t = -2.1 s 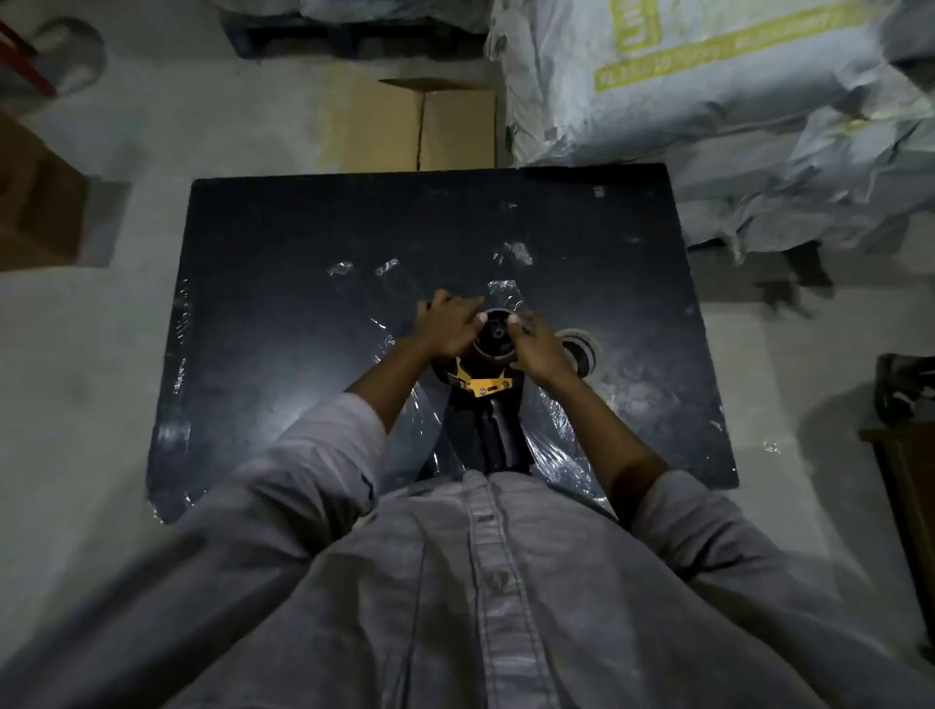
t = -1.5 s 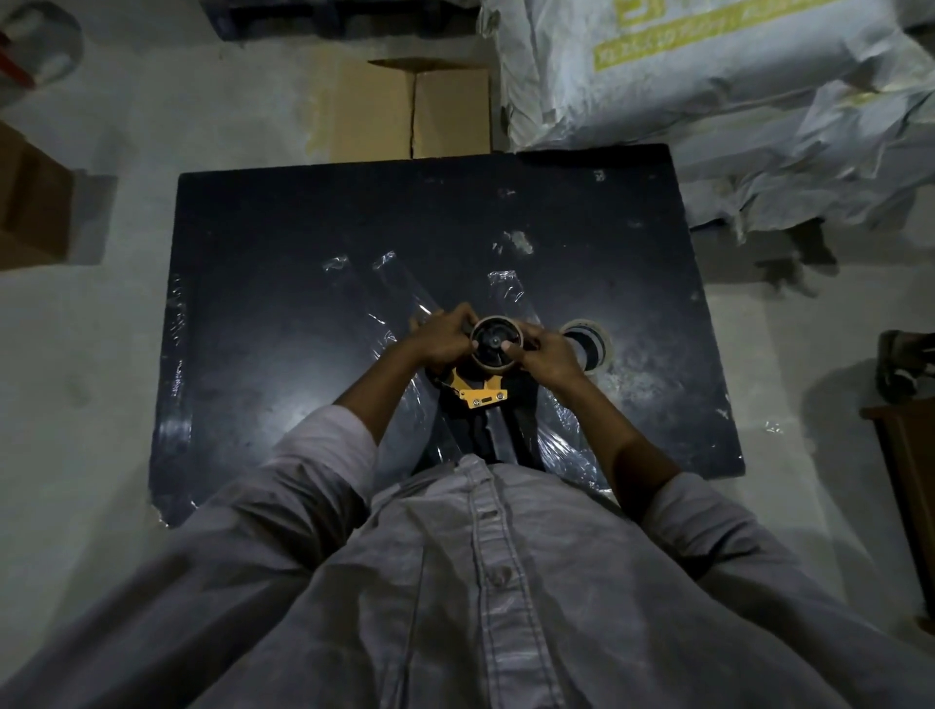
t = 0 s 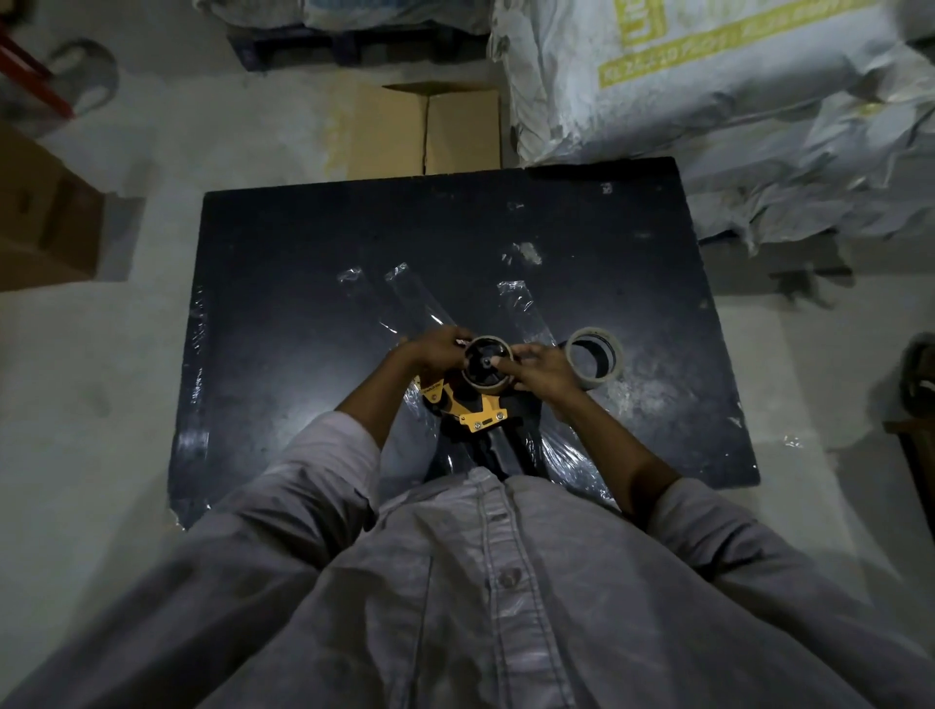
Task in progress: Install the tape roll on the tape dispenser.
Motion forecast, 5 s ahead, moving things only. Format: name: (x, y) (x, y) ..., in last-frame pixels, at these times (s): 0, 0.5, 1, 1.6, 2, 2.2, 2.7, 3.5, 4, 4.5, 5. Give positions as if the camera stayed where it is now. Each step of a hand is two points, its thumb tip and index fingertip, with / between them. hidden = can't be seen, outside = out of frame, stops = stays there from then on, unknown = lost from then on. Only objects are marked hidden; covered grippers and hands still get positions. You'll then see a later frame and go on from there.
left hand: (472, 359)/(476, 347) (467, 363)/(471, 348) (460, 359)/(469, 357) (462, 357)/(457, 368) (462, 353)/(465, 350) (459, 363)/(461, 353) (462, 364)/(465, 353) (461, 364)/(461, 352) stops
right hand: (491, 358)/(507, 351) (495, 363)/(502, 357) (495, 361)/(516, 375) (499, 364)/(517, 373) (498, 365)/(510, 366) (496, 365)/(510, 362) (495, 367)/(511, 369) (492, 368)/(510, 367) (490, 366)/(508, 359) (480, 367)/(501, 358) (484, 365)/(501, 353)

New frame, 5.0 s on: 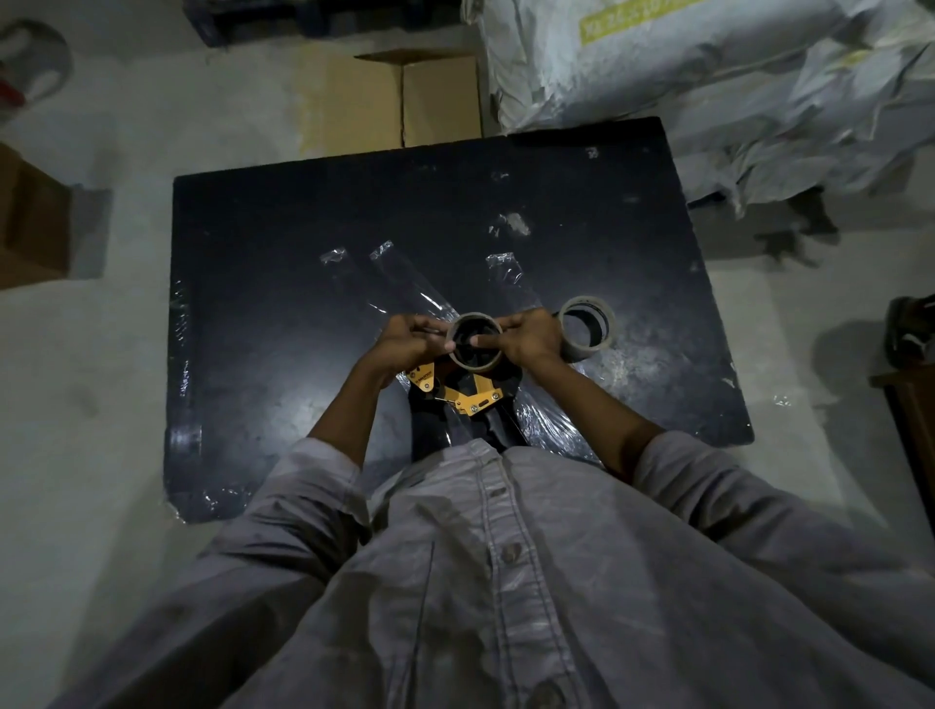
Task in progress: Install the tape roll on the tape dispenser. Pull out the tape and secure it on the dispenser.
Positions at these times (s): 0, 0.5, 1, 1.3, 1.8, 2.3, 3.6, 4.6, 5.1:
empty tape core: (475, 342) (476, 338) (504, 302) (527, 277) (516, 286) stops
clear tape roll: (586, 326) (586, 326) (586, 326) (586, 326) (586, 326) (586, 326) (576, 327) (506, 299) (485, 280)
left hand: (450, 345)/(448, 330) (445, 336)/(443, 323) (439, 300)/(445, 295) (427, 307)/(423, 301) (426, 358)/(421, 336) (435, 393)/(429, 383) (450, 341)/(438, 333) (508, 334)/(482, 261) (457, 257)/(492, 284)
right hand: (478, 340)/(494, 327) (477, 339)/(488, 319) (492, 334)/(517, 275) (506, 298)/(545, 257) (472, 343)/(484, 292) (472, 404)/(476, 365) (565, 350)/(572, 282) (525, 267)/(510, 279) (513, 282)/(505, 272)

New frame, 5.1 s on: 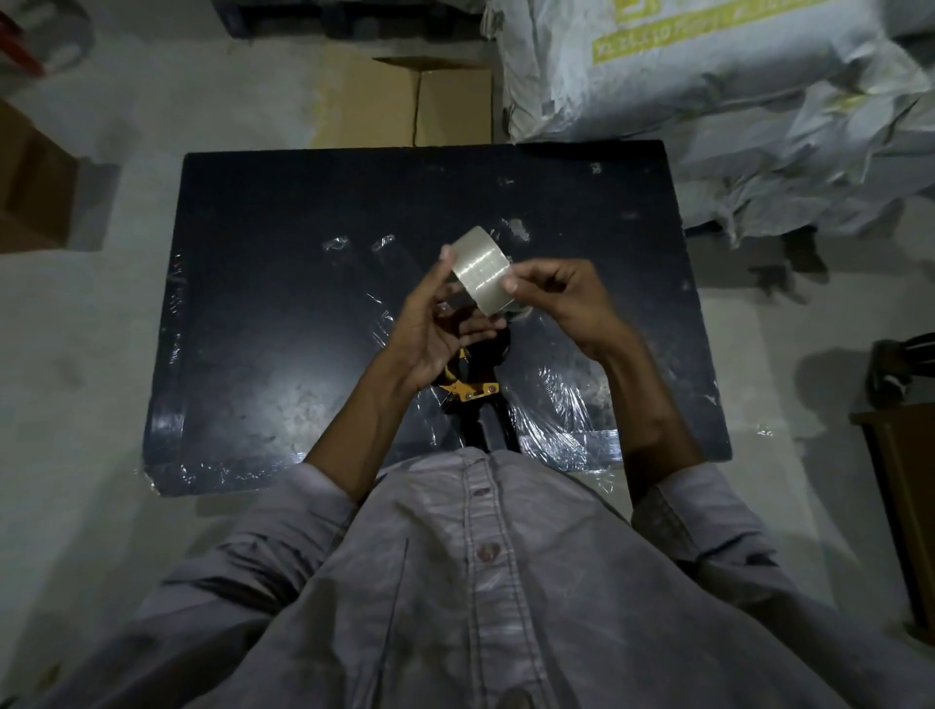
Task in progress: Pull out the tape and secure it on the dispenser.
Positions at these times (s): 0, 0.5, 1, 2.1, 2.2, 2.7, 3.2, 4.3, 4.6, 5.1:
clear tape roll: (481, 272) (489, 279) (489, 284) (484, 315) (489, 320) (496, 327) (496, 326) (485, 328) stops
left hand: (456, 250)/(488, 281) (504, 332)/(461, 244) (464, 280)/(460, 268) (449, 315)/(442, 301) (446, 319)/(450, 303) (456, 314)/(456, 301) (452, 321)/(460, 309) (462, 320)/(453, 316) (460, 314)/(452, 308) (464, 307)/(443, 323)
right hand: (508, 279)/(501, 268) (508, 287)/(504, 279) (507, 303)/(502, 277) (497, 333)/(481, 277) (508, 317)/(495, 277) (504, 298)/(503, 290) (506, 295)/(508, 297) (478, 300)/(484, 282) (515, 308)/(518, 306) (509, 315)/(515, 315)

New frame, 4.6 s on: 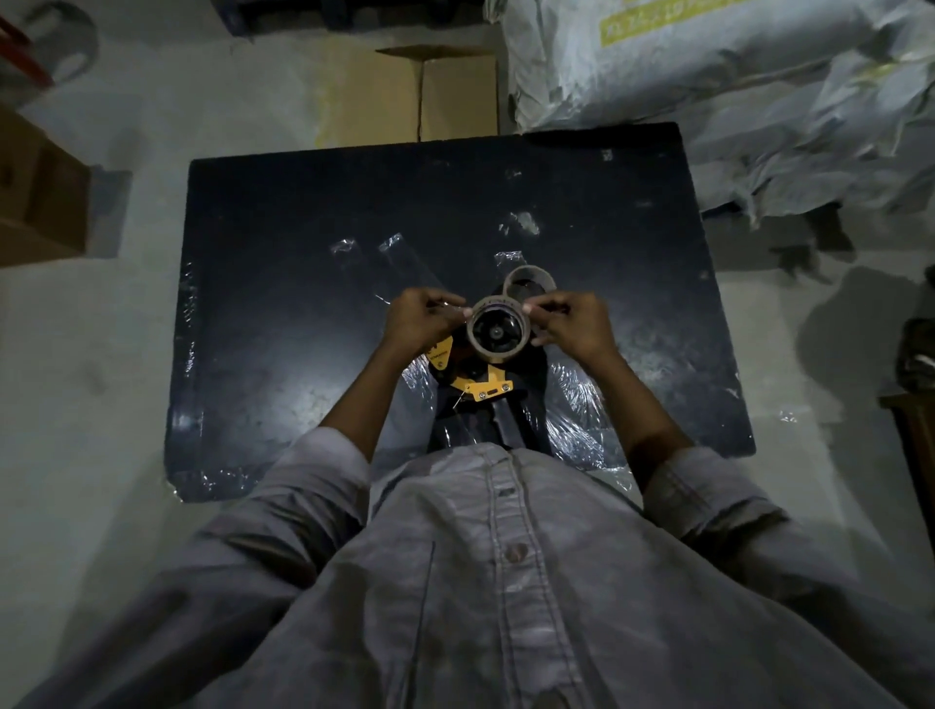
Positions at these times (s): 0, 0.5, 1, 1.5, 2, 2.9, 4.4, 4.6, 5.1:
left hand: (470, 313)/(461, 307) (474, 305)/(453, 323) (470, 310)/(465, 312) (478, 306)/(472, 336) (472, 310)/(470, 336) (471, 314)/(466, 336) (467, 269)/(467, 325) (468, 280)/(465, 329) (469, 286)/(461, 332)
right hand: (526, 305)/(529, 302) (520, 312)/(526, 312) (522, 306)/(528, 310) (497, 297)/(500, 297) (497, 306)/(506, 306) (508, 321)/(509, 321) (525, 263)/(525, 281) (518, 270)/(525, 283) (522, 285)/(504, 297)

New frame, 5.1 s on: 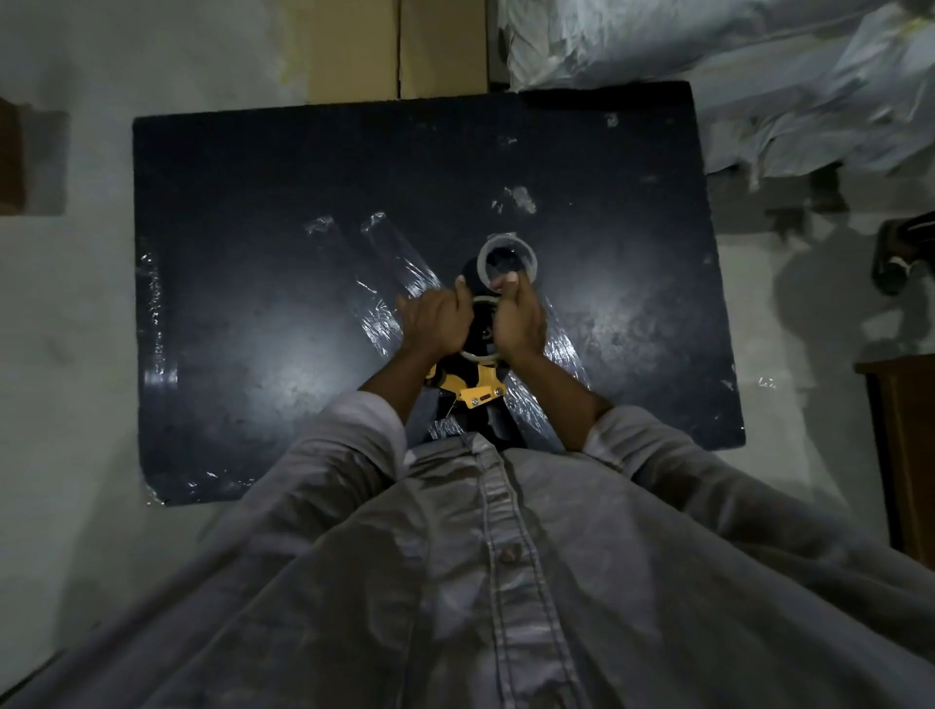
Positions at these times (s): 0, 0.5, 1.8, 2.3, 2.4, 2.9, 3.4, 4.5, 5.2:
left hand: (460, 273)/(452, 321) (465, 276)/(459, 321) (463, 286)/(442, 279) (467, 284)/(449, 264) (468, 279)/(451, 262) (459, 319)/(437, 323) (459, 306)/(439, 308) (489, 354)/(462, 359) (460, 352)/(449, 349)
right hand: (518, 273)/(497, 284) (519, 276)/(516, 273) (514, 276)/(505, 281) (518, 278)/(505, 278) (515, 279)/(503, 279) (507, 321)/(515, 317) (503, 310)/(509, 313) (521, 331)/(520, 333) (491, 373)/(504, 360)

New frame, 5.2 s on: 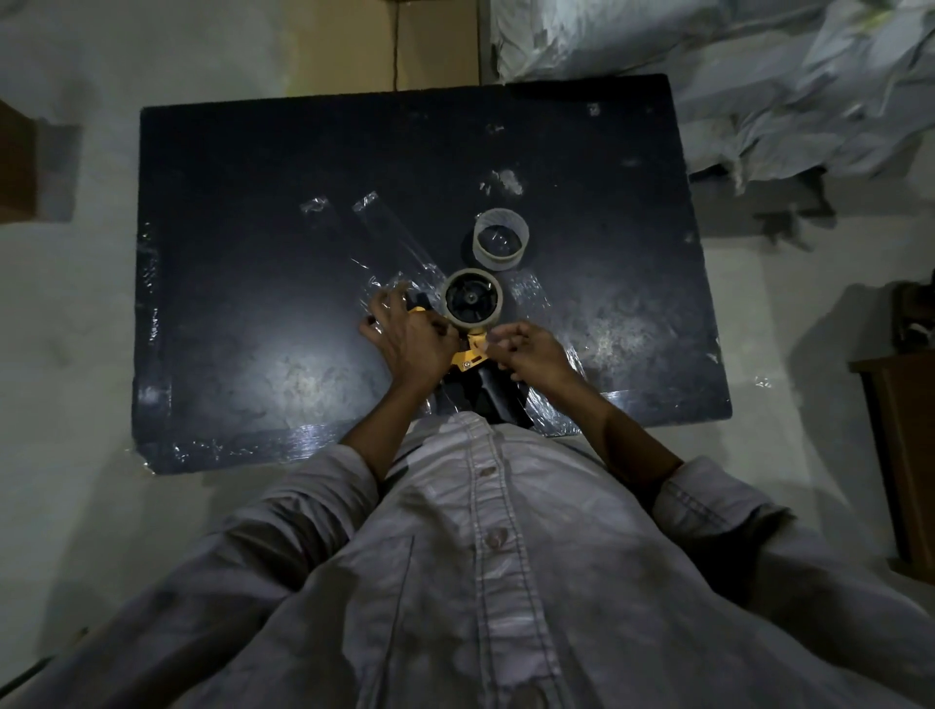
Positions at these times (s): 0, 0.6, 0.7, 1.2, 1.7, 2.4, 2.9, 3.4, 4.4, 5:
yellow and black tape dispenser: (467, 348) (460, 350) (460, 349) (459, 350) (460, 349) (463, 349) (457, 353) (446, 353) (461, 352) (460, 352)
clear tape roll: (473, 298) (473, 298) (473, 298) (473, 298) (473, 298) (473, 298) (457, 306) stops
left hand: (450, 326)/(440, 325) (451, 326)/(439, 333) (450, 325)/(438, 334) (448, 345)/(440, 334) (465, 340)/(443, 329) (465, 331)/(448, 335) (449, 341)/(439, 337) (433, 366)/(433, 365) (453, 339)/(440, 343) (454, 337)/(441, 339)
right hand: (480, 344)/(493, 334) (467, 387)/(498, 362) (469, 387)/(500, 362) (470, 386)/(503, 360) (469, 387)/(503, 359) (465, 362)/(505, 337) (469, 371)/(476, 311) (471, 364)/(472, 342) (470, 365)/(474, 344) (474, 366)/(476, 336)

